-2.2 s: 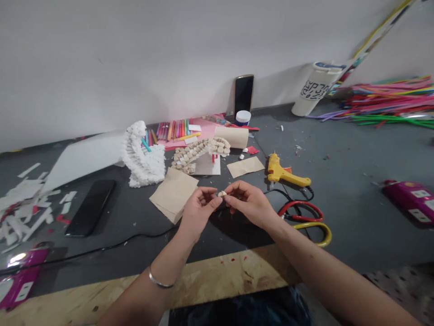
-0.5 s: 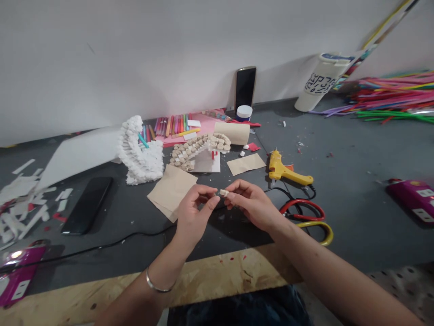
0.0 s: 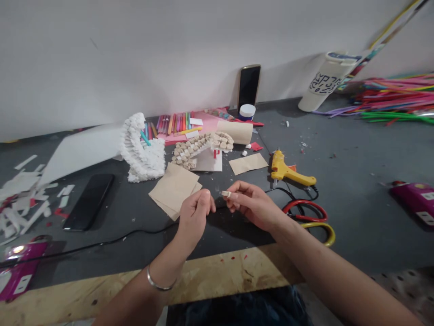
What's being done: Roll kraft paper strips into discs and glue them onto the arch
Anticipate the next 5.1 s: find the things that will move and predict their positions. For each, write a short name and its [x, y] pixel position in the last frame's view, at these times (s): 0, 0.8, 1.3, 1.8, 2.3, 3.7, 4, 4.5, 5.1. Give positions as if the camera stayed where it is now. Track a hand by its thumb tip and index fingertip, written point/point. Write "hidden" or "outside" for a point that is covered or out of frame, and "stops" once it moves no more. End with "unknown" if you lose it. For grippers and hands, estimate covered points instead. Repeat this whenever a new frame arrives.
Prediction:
small rolled kraft paper disc: [226, 194] [228, 199] [223, 195] [216, 189] [214, 188] [219, 191] [218, 190] [221, 191] [222, 193]
yellow hot glue gun: [285, 171] [285, 171] [285, 171] [282, 168] [301, 178] [261, 211] [263, 210] [276, 206] [264, 211]
left hand: [207, 190]/[208, 212] [227, 202]/[237, 193] [225, 198]/[226, 190] [217, 188]/[220, 186] [216, 188]/[218, 183] [222, 193]/[222, 186] [220, 191]/[221, 184] [222, 191]/[224, 186] [223, 194]/[226, 187]
right hand: [228, 194]/[230, 196] [230, 197]/[227, 200] [228, 194]/[230, 193] [286, 179]/[285, 167] [277, 182]/[280, 174] [246, 214]/[256, 210] [249, 214]/[253, 207] [259, 205]/[262, 200] [254, 210]/[251, 205]

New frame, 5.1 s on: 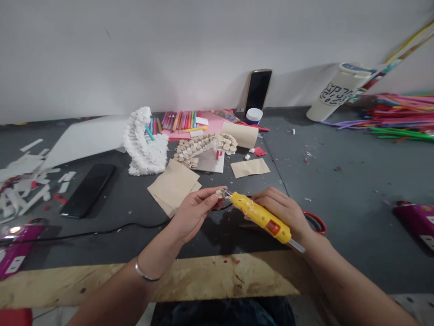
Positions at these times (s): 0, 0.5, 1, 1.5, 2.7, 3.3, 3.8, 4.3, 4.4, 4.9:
small rolled kraft paper disc: [220, 194] [220, 194] [220, 194] [217, 191] [216, 191] [219, 192] [218, 192] [217, 192] [217, 192] [209, 185]
yellow hot glue gun: [262, 217] [262, 218] [262, 219] [268, 217] [258, 222] [260, 221] [260, 220] [261, 219] [261, 219] [270, 210]
left hand: [222, 196]/[225, 188] [222, 195]/[226, 188] [221, 195]/[226, 189] [220, 193]/[221, 186] [218, 193]/[217, 188] [219, 196]/[220, 190] [218, 193]/[219, 189] [218, 194]/[219, 190] [218, 194]/[219, 190] [211, 187]/[209, 182]
right hand: [252, 215]/[249, 209] [251, 217]/[250, 210] [250, 218]/[249, 211] [254, 214]/[254, 208] [250, 217]/[252, 217] [253, 211]/[258, 217] [254, 211]/[260, 218] [256, 207]/[262, 216] [257, 207]/[263, 216] [267, 202]/[266, 204]

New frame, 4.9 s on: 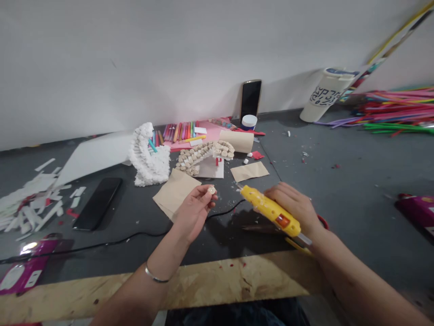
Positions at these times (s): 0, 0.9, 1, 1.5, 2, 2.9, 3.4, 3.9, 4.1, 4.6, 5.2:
small rolled kraft paper disc: [212, 190] [180, 173] hidden hidden hidden hidden hidden hidden hidden hidden hidden
yellow hot glue gun: [271, 211] [284, 184] stops
left hand: [213, 192]/[211, 188] [181, 175]/[178, 170] [186, 173]/[185, 169] [207, 168]/[201, 166] [203, 171]/[200, 168] [179, 171]/[180, 165] [177, 173]/[179, 167] [182, 174]/[181, 165] stops
right hand: [266, 203]/[266, 205] [255, 192]/[249, 178] [237, 194]/[232, 185] [216, 172]/[215, 174] [203, 167]/[207, 173] [203, 167]/[205, 173] [204, 169]/[206, 167] [203, 171]/[204, 169] [202, 170]/[202, 168] stops

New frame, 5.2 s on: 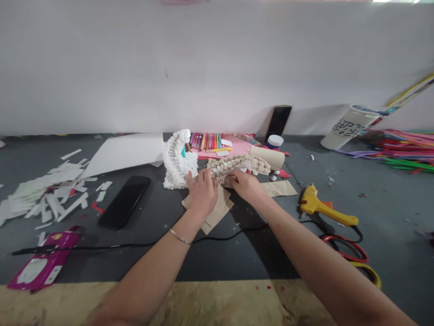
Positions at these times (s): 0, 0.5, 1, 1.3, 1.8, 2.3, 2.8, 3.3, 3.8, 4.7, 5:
stack of kraft paper squares: [210, 206] [210, 206] [210, 206] [210, 206] [210, 206] [210, 206] [199, 200] [185, 207] stops
left hand: [216, 178]/[213, 171] [216, 179]/[213, 170] [216, 178]/[214, 170] [216, 178]/[213, 170] [216, 178]/[214, 170] [225, 181]/[225, 176] [228, 210]/[232, 199] [227, 203]/[227, 205] [288, 222]/[271, 234] [281, 220]/[261, 229] [281, 219]/[261, 226]
right hand: [233, 180]/[228, 176] [233, 179]/[227, 176] [233, 180]/[226, 178] [233, 180]/[226, 177] [233, 179]/[227, 177] [252, 206]/[258, 211] [264, 221]/[270, 225] [308, 190]/[310, 192] [296, 212]/[295, 219] [282, 220]/[286, 228] [286, 209]/[290, 220]

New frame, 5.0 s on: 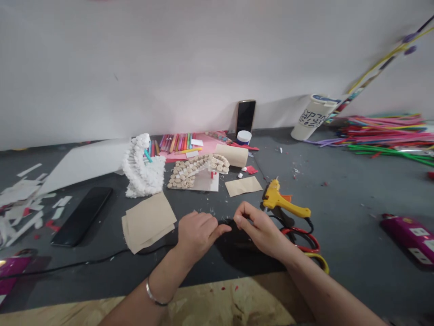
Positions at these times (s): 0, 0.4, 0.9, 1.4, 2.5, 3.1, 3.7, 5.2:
kraft paper strip: [243, 187] [243, 187] [243, 187] [243, 187] [238, 188] [235, 213] [230, 261] [212, 274]
left hand: [229, 225]/[214, 232] [220, 224]/[216, 232] [220, 223]/[223, 220] [226, 229]/[217, 236] [223, 228]/[216, 237] [232, 237]/[232, 216] [210, 251]/[210, 252] [187, 287]/[196, 286]
right hand: [236, 213]/[240, 224] [234, 215]/[235, 220] [235, 213]/[238, 224] [253, 180]/[250, 182] [239, 192]/[237, 190] [233, 227]/[232, 234] [238, 252]/[237, 257] [235, 282]/[231, 280]

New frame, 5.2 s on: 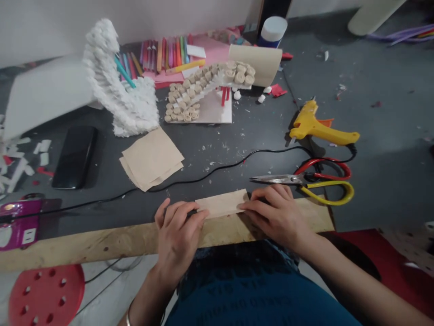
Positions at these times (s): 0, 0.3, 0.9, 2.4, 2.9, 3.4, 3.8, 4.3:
kraft paper strip: [222, 204] [222, 203] [222, 205] [225, 206] [226, 206] [235, 137] [218, 127] [226, 132]
left hand: [199, 215]/[207, 214] [197, 210]/[199, 213] [198, 207]/[195, 215] [241, 243]/[236, 207] [215, 222]/[227, 211] [230, 142]/[227, 125] [210, 132]/[213, 130] [213, 131]/[212, 138]
right hand: [247, 208]/[242, 207] [246, 203]/[247, 205] [245, 201]/[255, 206] [244, 214]/[240, 213] [234, 212]/[239, 210] [255, 130]/[255, 134] [235, 130]/[232, 126] [238, 128]/[244, 136]

